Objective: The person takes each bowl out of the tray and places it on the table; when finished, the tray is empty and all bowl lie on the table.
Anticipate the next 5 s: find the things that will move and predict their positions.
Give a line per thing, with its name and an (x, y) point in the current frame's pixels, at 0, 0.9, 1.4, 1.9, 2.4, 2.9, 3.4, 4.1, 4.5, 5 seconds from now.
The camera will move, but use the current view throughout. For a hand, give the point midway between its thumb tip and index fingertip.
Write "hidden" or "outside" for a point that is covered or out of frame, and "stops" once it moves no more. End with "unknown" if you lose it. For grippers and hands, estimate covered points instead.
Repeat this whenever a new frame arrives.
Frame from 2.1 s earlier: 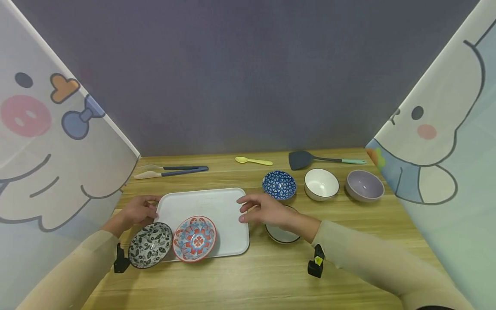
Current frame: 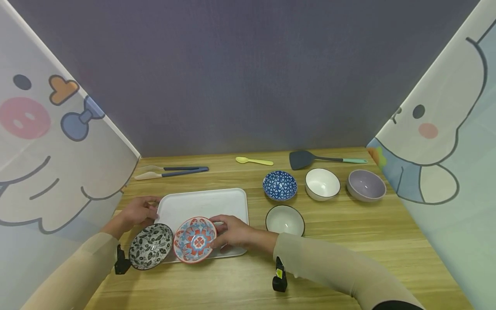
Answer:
red and blue floral bowl: (195, 239) (196, 242) (199, 242) (207, 232) (227, 215) (265, 201) (302, 201) (330, 213) (332, 221) (331, 226)
right hand: (205, 240) (206, 240) (210, 239) (220, 227) (243, 210) (284, 197) (321, 200) (352, 216) (354, 225) (353, 230)

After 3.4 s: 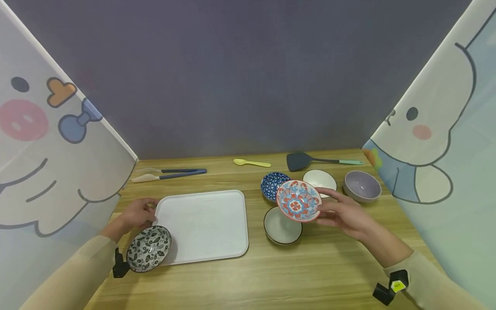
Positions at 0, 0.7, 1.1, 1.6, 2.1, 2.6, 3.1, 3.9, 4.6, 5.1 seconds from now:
red and blue floral bowl: (299, 201) (327, 212) (329, 220) (329, 225) stops
right hand: (318, 200) (348, 216) (351, 225) (349, 230) (349, 229) (354, 224) (350, 202) (255, 200) (194, 219) (176, 226)

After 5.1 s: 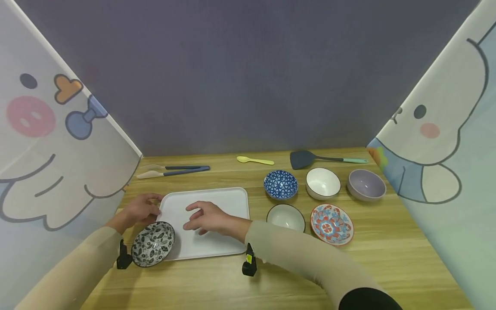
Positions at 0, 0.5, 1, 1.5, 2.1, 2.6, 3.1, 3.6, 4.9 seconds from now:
black and white leaf-patterned bowl: (153, 244) (153, 244) (153, 244) (154, 244) (160, 245) (169, 246) (177, 243) (191, 228) (256, 196)
right hand: (180, 222) (172, 228) (168, 234) (166, 236) (170, 239) (178, 239) (187, 235) (204, 220) (274, 192)

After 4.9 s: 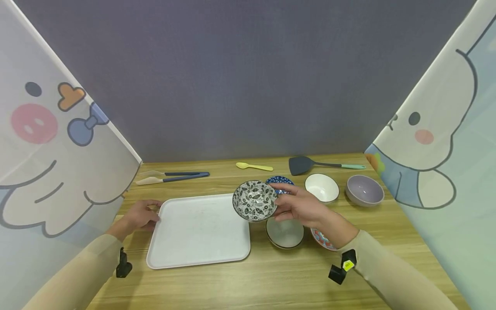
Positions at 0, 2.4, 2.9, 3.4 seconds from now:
black and white leaf-patterned bowl: (255, 201) hidden (379, 233) (380, 232)

